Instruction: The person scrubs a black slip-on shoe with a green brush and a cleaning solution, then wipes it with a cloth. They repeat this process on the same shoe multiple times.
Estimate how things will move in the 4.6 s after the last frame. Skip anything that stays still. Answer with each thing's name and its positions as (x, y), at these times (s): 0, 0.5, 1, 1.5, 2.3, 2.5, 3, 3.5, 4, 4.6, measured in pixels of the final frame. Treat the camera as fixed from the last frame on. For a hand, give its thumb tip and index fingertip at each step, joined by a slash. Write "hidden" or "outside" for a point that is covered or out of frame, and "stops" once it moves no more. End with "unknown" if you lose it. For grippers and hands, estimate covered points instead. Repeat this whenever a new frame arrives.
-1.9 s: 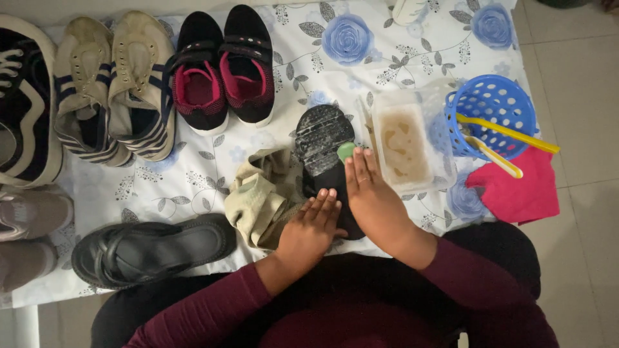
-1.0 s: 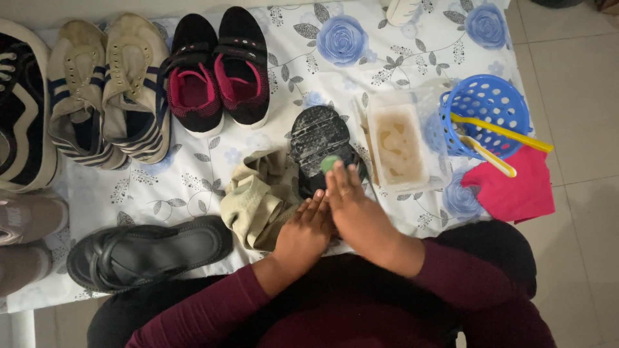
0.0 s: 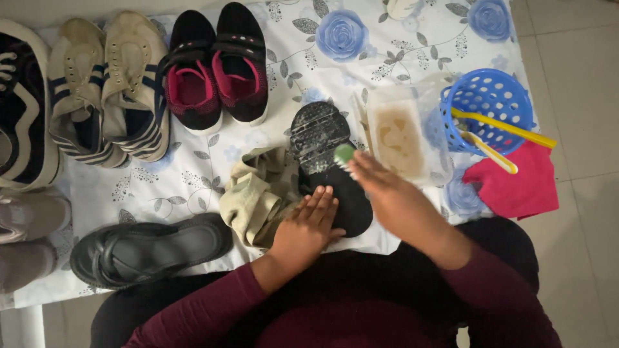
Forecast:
green scrub brush: (346, 156) (409, 163) (409, 154) (426, 164) stops
beige cloth: (257, 197) (257, 197) (257, 197) (271, 191) (338, 237) (320, 187) (307, 196) stops
black slip-on sandal: (329, 168) (347, 172) (347, 172) (335, 169) (348, 224) stops
left hand: (345, 232)/(335, 200) (419, 222)/(408, 183) (317, 202)/(299, 156) (290, 217)/(303, 199) (300, 230)/(317, 194) (290, 141)/(294, 110) (334, 164)/(321, 117) (332, 152)/(326, 129) (342, 172)/(318, 119) (340, 171)/(306, 113)
right hand: (373, 189)/(349, 164) (441, 181)/(421, 162) (425, 176)/(424, 148) (317, 228)/(308, 187) (375, 198)/(386, 211) (356, 112)/(357, 110) (329, 142)/(329, 115) (336, 169)/(334, 145) (312, 118)/(330, 103) (305, 127)/(322, 103)

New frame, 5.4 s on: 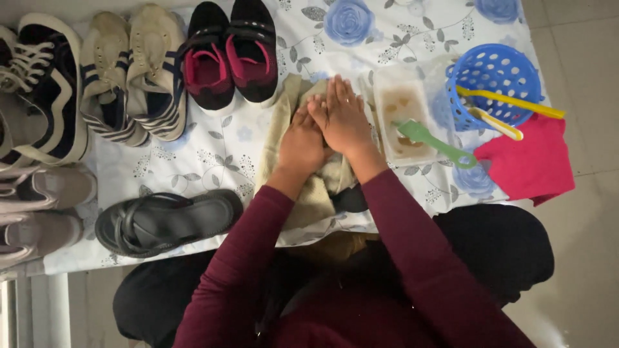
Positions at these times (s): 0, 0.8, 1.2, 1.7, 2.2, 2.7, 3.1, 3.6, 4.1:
beige cloth: (309, 174) (312, 176) (314, 172) (314, 168) (300, 149) (307, 172) (304, 156) (306, 171) (305, 165)
left hand: (342, 144)/(326, 104) (344, 131)/(311, 94) (341, 148)/(311, 100) (321, 125)/(306, 80) (333, 151)/(319, 114) (325, 139)/(313, 94) (350, 155)/(321, 111) (329, 138)/(321, 92) (332, 140)/(325, 103)
right hand: (307, 102)/(331, 82) (301, 75)/(325, 43) (311, 67)/(335, 42) (322, 114)/(328, 94) (302, 122)/(326, 99) (308, 134)/(329, 104) (304, 109)/(325, 81) (312, 137)/(332, 111) (312, 108)/(336, 96)

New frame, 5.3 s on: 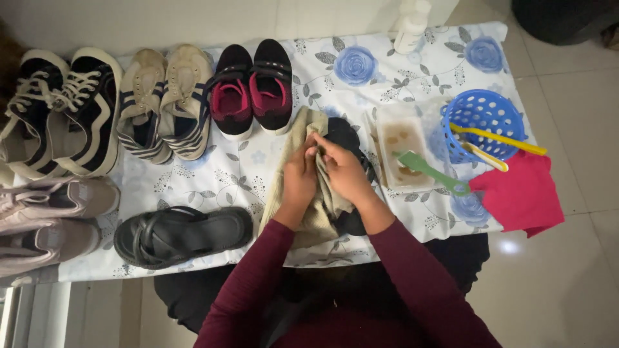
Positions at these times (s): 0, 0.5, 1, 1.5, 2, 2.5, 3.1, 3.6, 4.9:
green scrub brush: (427, 170) (427, 170) (427, 170) (427, 170) (427, 170) (427, 170) (427, 170) (405, 161) (432, 146)
beige cloth: (309, 193) (311, 188) (309, 192) (298, 213) (278, 223) (264, 198) stops
black slip-on sandal: (350, 174) (350, 174) (350, 174) (350, 174) (350, 174) (333, 166) (342, 170) (338, 165) (338, 165)
left hand: (314, 148)/(315, 136) (334, 153)/(325, 134) (311, 147)/(314, 131) (271, 158)/(280, 171) (253, 170)/(237, 154) (316, 176)/(298, 144) (352, 190)/(333, 158) (403, 212)/(384, 166) (408, 185)/(400, 165)
right hand: (326, 160)/(312, 133) (346, 150)/(344, 128) (325, 163)/(312, 141) (288, 171)/(283, 161) (282, 196)/(275, 178) (319, 171)/(319, 153) (350, 190)/(339, 162) (409, 172)/(411, 149) (438, 188)/(432, 154)

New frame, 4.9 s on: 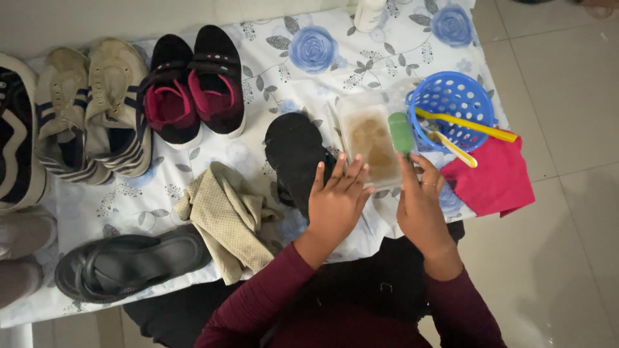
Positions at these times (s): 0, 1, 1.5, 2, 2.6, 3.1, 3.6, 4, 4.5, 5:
green scrub brush: (401, 137) (381, 165) (386, 163) (381, 168) (347, 204) (317, 184) (311, 194) (307, 196) (312, 211) (319, 204)
black slip-on sandal: (301, 169) (301, 169) (301, 169) (301, 169) (310, 179) (304, 178) stops
left hand: (376, 187)/(367, 165) (377, 188)/(366, 160) (376, 189)/(365, 160) (376, 191)/(366, 161) (313, 168)/(313, 148) (291, 163)/(294, 144) (293, 164)/(297, 147) (294, 165)/(296, 146) stops
right hand: (408, 189)/(400, 153) (395, 188)/(392, 174) (399, 197)/(398, 170) (406, 203)/(392, 168) (384, 232)/(357, 203) (354, 214)/(326, 185) (347, 224)/(316, 203) (341, 225)/(310, 204) (352, 227)/(315, 214) (359, 219)/(322, 206)

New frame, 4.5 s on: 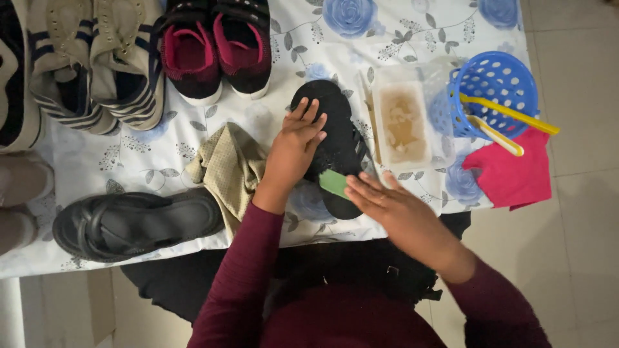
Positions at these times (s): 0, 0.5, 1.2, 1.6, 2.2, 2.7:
green scrub brush: (336, 184) (345, 177) (331, 166) (349, 155) (341, 193) (359, 188)
right hand: (378, 203)/(343, 186) (388, 196)/(352, 178) (373, 193)/(339, 175) (383, 192)/(353, 165) (379, 222)/(348, 202) (395, 212)/(365, 193)

